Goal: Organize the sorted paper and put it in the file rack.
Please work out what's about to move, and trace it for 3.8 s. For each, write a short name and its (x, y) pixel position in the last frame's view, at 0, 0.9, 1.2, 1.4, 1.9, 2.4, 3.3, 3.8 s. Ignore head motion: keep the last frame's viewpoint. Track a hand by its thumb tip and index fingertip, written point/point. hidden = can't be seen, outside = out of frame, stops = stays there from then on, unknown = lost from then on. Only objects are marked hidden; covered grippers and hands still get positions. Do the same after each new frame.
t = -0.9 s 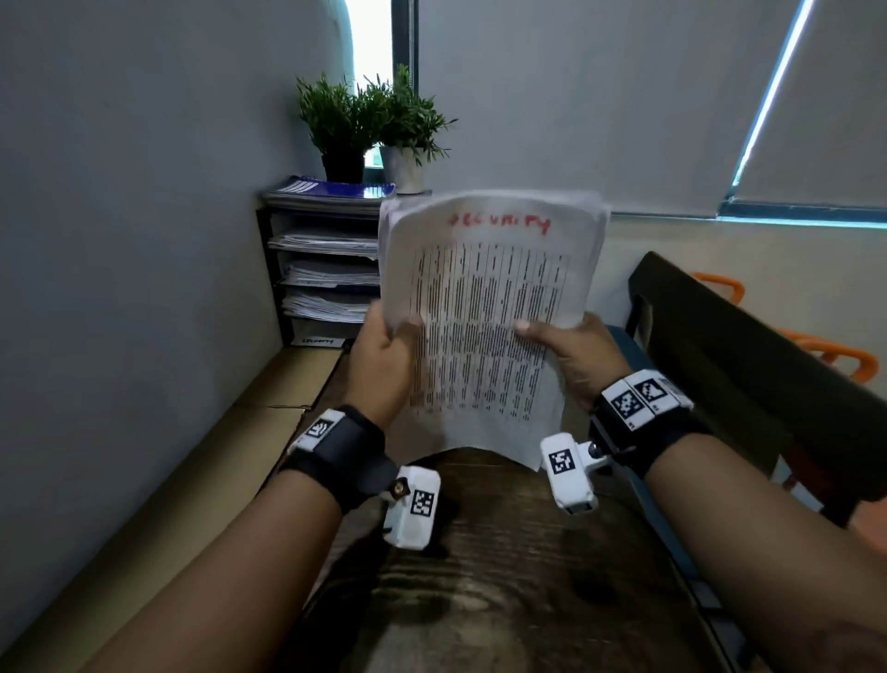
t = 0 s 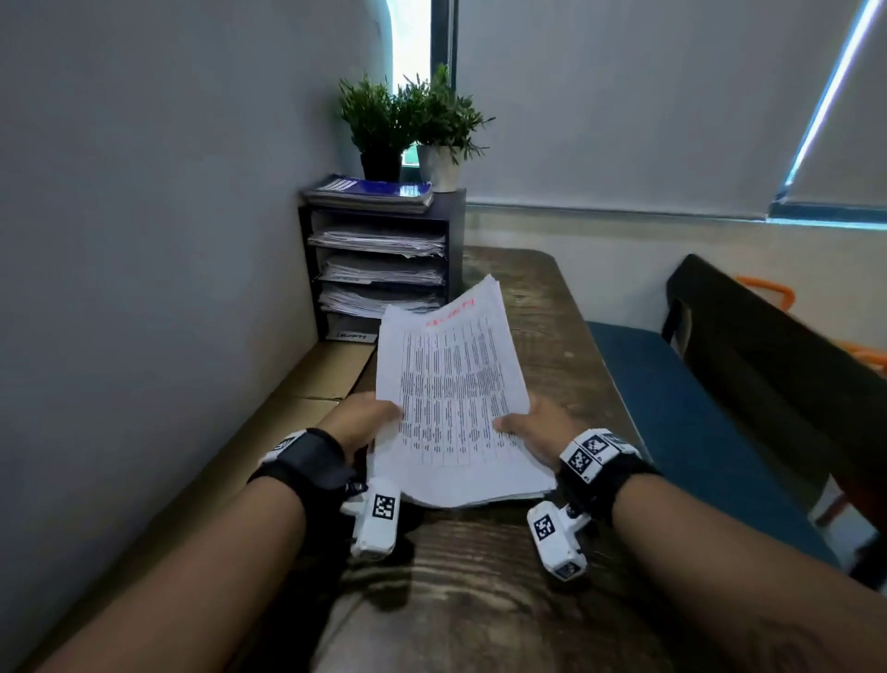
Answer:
stack of printed papers with red heading: (452, 393) (373, 368) (376, 365) (377, 355) (383, 337) (382, 329) stops
left hand: (396, 419)/(405, 419) (298, 373)/(314, 379) (361, 399)/(366, 388) (362, 386)/(363, 383) (388, 366)/(390, 366) (394, 345)/(405, 353) (411, 361)/(408, 359) (411, 367)/(408, 363)
right hand: (494, 424)/(488, 410) (435, 389)/(436, 389) (430, 383)/(432, 395) (440, 393)/(441, 397) (463, 399)/(458, 395) (463, 396)/(459, 396) (465, 394)/(460, 393) (479, 388)/(472, 390)

